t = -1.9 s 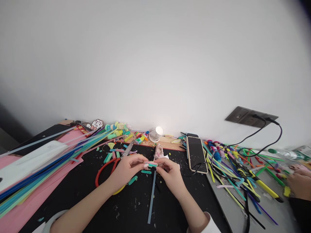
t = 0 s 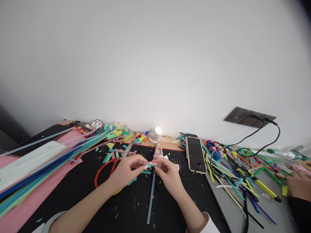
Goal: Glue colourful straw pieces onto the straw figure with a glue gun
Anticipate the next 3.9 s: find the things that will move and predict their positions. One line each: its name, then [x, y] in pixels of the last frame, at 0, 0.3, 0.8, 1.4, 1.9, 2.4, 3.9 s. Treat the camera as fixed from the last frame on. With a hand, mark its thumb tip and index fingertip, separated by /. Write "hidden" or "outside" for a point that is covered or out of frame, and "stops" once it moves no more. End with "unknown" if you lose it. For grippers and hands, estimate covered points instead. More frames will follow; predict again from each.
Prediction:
short blue straw piece: [117, 155] [117, 155] hidden hidden [124, 146] [140, 158] [152, 165]
left hand: [147, 165]/[148, 166] [147, 165]/[149, 166] [127, 146]/[127, 151] [116, 150]/[119, 147] [124, 146]/[128, 144] [138, 153]/[139, 159] [145, 161]/[143, 165]

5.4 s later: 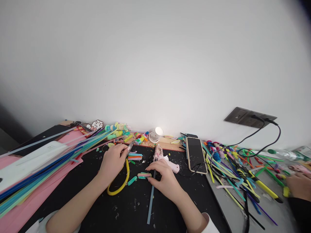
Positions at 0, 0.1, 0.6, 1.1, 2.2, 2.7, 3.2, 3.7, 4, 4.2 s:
pink glue gun: [160, 156] [160, 156] [159, 158] [162, 155] [161, 158] [158, 162] [159, 160] [160, 159] stops
orange multicoloured straw bundle: [135, 158] [135, 158] [136, 158] hidden [141, 151] [144, 152] [142, 151] stops
short blue straw piece: [136, 155] [136, 155] [136, 155] [143, 162] [140, 161] stops
left hand: [129, 148]/[129, 153] [130, 147]/[131, 151] [135, 156]/[137, 155] [141, 161]/[142, 163] [139, 155]/[140, 152] [138, 157]/[139, 154] [138, 155]/[138, 155] [136, 154]/[136, 155] stops
right hand: [149, 177]/[145, 172] [147, 177]/[145, 172] [166, 169]/[163, 156] [166, 162]/[165, 153] [159, 164]/[157, 163] [156, 167]/[157, 172] [158, 165]/[156, 170] [159, 164]/[155, 161] [160, 163]/[155, 163] [161, 162]/[155, 156]

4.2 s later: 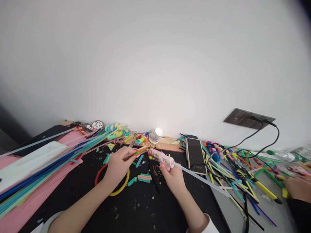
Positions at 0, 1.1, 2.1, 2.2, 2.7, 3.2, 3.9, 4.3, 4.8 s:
orange multicoloured straw bundle: [141, 150] hidden [145, 157] [146, 157] [146, 158] [148, 157] [145, 156] [148, 159] [148, 158]
short blue straw piece: [139, 161] [139, 161] [139, 161] [139, 161] [143, 165] [147, 169] [152, 162] stops
right hand: [161, 163]/[155, 157] [160, 164]/[156, 158] [173, 158]/[165, 159] [173, 158]/[165, 159] [174, 158]/[165, 160] [157, 166]/[152, 163] [157, 163]/[159, 165] stops

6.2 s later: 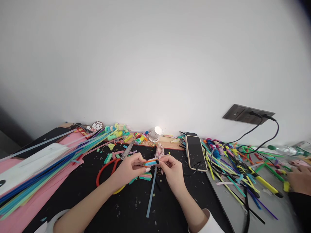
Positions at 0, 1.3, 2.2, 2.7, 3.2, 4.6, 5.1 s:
left hand: [150, 170]/[142, 167] [150, 165]/[146, 161] [148, 167]/[148, 167] [148, 168]/[149, 161] [148, 165]/[148, 167] [147, 166]/[148, 164] [147, 166]/[148, 169]
right hand: [156, 160]/[159, 164] [154, 166]/[155, 160] [152, 168]/[152, 164] [153, 167]/[153, 163] [151, 169]/[151, 164] [154, 166]/[152, 164] [153, 165]/[152, 167]

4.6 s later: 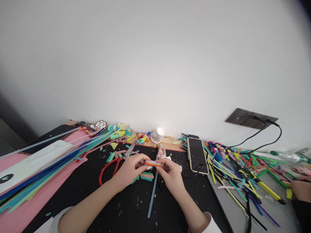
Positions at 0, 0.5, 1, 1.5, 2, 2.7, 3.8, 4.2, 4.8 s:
teal, pink and yellow straw bundle: [147, 175] [147, 175] [147, 175] [147, 175] [147, 175] [144, 153] [147, 157] [148, 159] [149, 161]
orange multicoloured straw bundle: [153, 163] [152, 166] [152, 163] [143, 157] [142, 160] [141, 164] stops
short teal straw piece: [147, 179] [147, 179] [147, 179] [147, 179] [147, 179] hidden [153, 160] [158, 159] [152, 162]
left hand: [149, 166]/[151, 164] [149, 166]/[150, 169] [151, 166]/[151, 165] [142, 156]/[144, 151] [144, 181]/[148, 175] [141, 155]/[144, 153] [146, 159]/[146, 156] [146, 161]/[147, 159] [146, 163]/[148, 159]
right hand: [156, 166]/[154, 164] [156, 166]/[154, 168] [156, 166]/[154, 164] [167, 157]/[165, 167] [171, 157]/[166, 159] [148, 176]/[143, 176] [160, 163]/[154, 162] [161, 163]/[158, 162] [160, 163]/[158, 163]

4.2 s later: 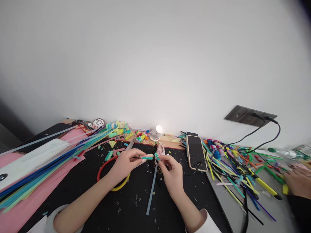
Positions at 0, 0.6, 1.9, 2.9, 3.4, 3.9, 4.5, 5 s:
teal, pink and yellow straw bundle: [147, 157] [148, 159] [150, 162] [150, 162] [150, 161] [146, 153] [144, 151] [141, 151]
short teal straw piece: [156, 157] [151, 160] [152, 163] hidden hidden hidden hidden hidden
left hand: [144, 159]/[146, 157] [145, 161]/[147, 157] [146, 163]/[149, 161] [149, 165]/[152, 160] [148, 163]/[150, 158] [143, 156]/[144, 151] [142, 155]/[142, 150] [143, 152]/[140, 148]
right hand: [159, 161]/[157, 160] [158, 160]/[157, 161] [158, 158]/[160, 153] [154, 163]/[153, 162] [154, 164]/[152, 161] [166, 164]/[164, 151] [168, 164]/[168, 156] [157, 163]/[156, 162]

